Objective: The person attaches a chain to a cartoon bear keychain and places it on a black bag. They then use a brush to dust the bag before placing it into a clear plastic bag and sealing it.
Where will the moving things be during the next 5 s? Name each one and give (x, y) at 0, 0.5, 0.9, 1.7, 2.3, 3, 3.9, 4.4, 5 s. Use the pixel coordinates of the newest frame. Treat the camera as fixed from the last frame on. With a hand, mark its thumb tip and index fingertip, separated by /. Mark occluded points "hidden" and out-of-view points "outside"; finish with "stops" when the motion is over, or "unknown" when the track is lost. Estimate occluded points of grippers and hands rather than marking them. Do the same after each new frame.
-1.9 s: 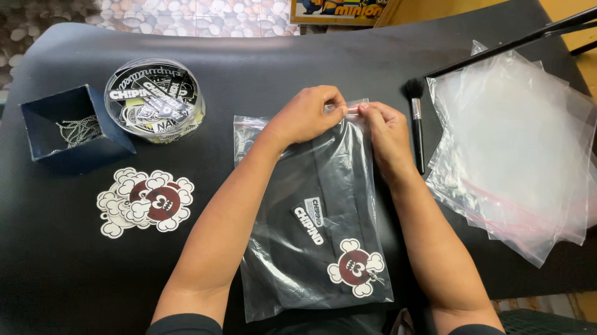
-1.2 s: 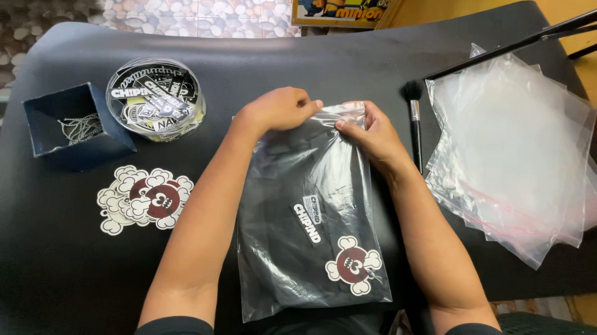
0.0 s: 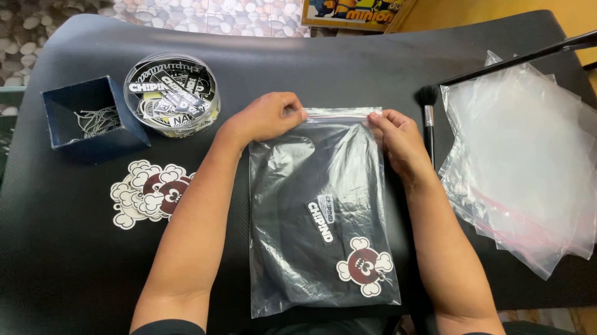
right hand: (371, 117)/(372, 121) (371, 114)/(372, 118) (372, 113)/(371, 117) (372, 113)/(371, 117) (371, 112)/(371, 116) (372, 112)/(373, 116) (363, 106)/(359, 94) (356, 114)/(353, 102) (350, 119)/(348, 104)

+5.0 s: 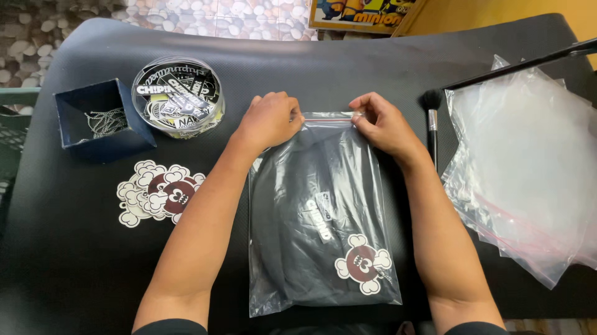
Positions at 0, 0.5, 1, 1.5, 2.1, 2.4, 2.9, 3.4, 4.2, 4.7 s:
left hand: (299, 118)/(294, 121) (339, 115)/(332, 109) (332, 118)/(328, 121) stops
right hand: (353, 122)/(352, 107) (354, 123)/(353, 107) (355, 120)/(354, 106) (362, 118)/(357, 104) (358, 117)/(359, 100) (359, 117)/(362, 98) (351, 117)/(346, 92) (352, 116)/(345, 89) (344, 120)/(336, 89) (340, 120)/(332, 93)

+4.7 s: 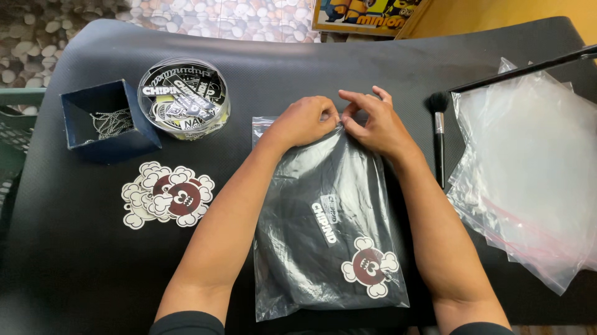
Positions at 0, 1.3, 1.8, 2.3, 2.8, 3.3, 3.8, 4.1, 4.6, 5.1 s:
clear zip bag containing black fabric item and tags: (324, 213) (329, 207) stops
left hand: (337, 120)/(332, 122) (283, 108)/(284, 107) (277, 108)/(281, 96) (276, 106)/(279, 98) (275, 104)/(277, 104) (273, 105)/(278, 107) (274, 103)/(276, 105) (274, 104)/(277, 104) (282, 107)/(281, 108) (280, 109)/(280, 107)
right hand: (345, 123)/(338, 95) (363, 121)/(354, 105) (365, 122)/(357, 106) (366, 121)/(358, 106) (365, 119)/(361, 108) (336, 102)/(337, 93) (299, 110)/(300, 111) stops

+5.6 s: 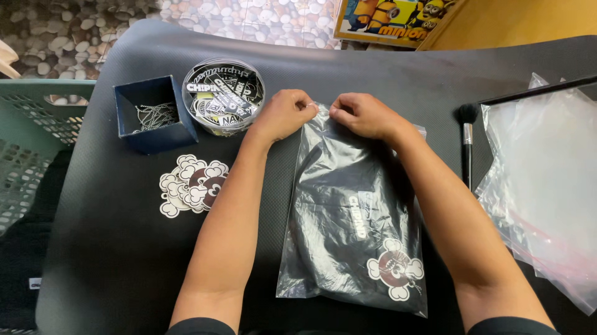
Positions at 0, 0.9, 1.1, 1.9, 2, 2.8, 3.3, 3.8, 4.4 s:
right hand: (332, 114)/(335, 117) (325, 112)/(326, 113) stops

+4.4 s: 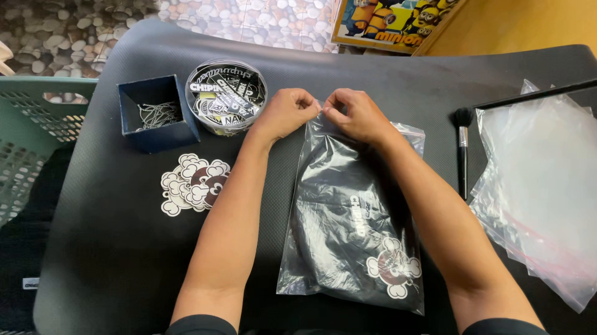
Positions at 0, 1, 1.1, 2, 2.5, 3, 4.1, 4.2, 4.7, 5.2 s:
left hand: (319, 107)/(317, 109) (319, 107)/(317, 108) (317, 108)/(317, 108) (318, 112)/(319, 109) (319, 112)/(320, 110) (326, 114)/(325, 111) (336, 116)/(329, 117) (335, 115)/(329, 117) (331, 111)/(326, 117) (330, 113)/(327, 115)
right hand: (325, 112)/(327, 111) (334, 117)/(333, 114) (333, 117)/(333, 114) (338, 119)/(337, 115) (337, 119)/(337, 116) (354, 119)/(350, 112) (369, 125)/(367, 113) stops

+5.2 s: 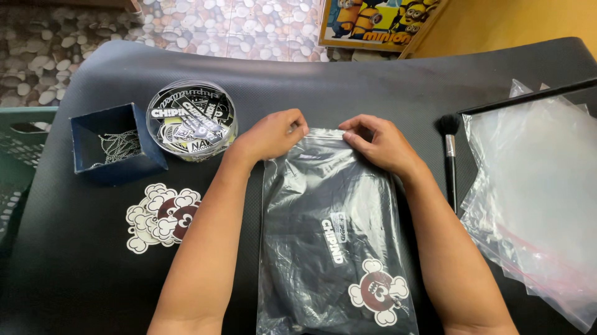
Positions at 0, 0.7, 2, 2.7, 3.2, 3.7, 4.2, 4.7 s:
left hand: (304, 131)/(302, 132) (307, 135)/(304, 135) (323, 133)/(316, 130) (320, 137)/(315, 136) (322, 135)/(318, 134) stops
right hand: (346, 138)/(342, 130) (346, 138)/(343, 128) (345, 134)/(342, 123) (344, 134)/(341, 123) (342, 134)/(341, 124) (341, 133)/(341, 122) (337, 134)/(337, 124) (334, 134)/(335, 126)

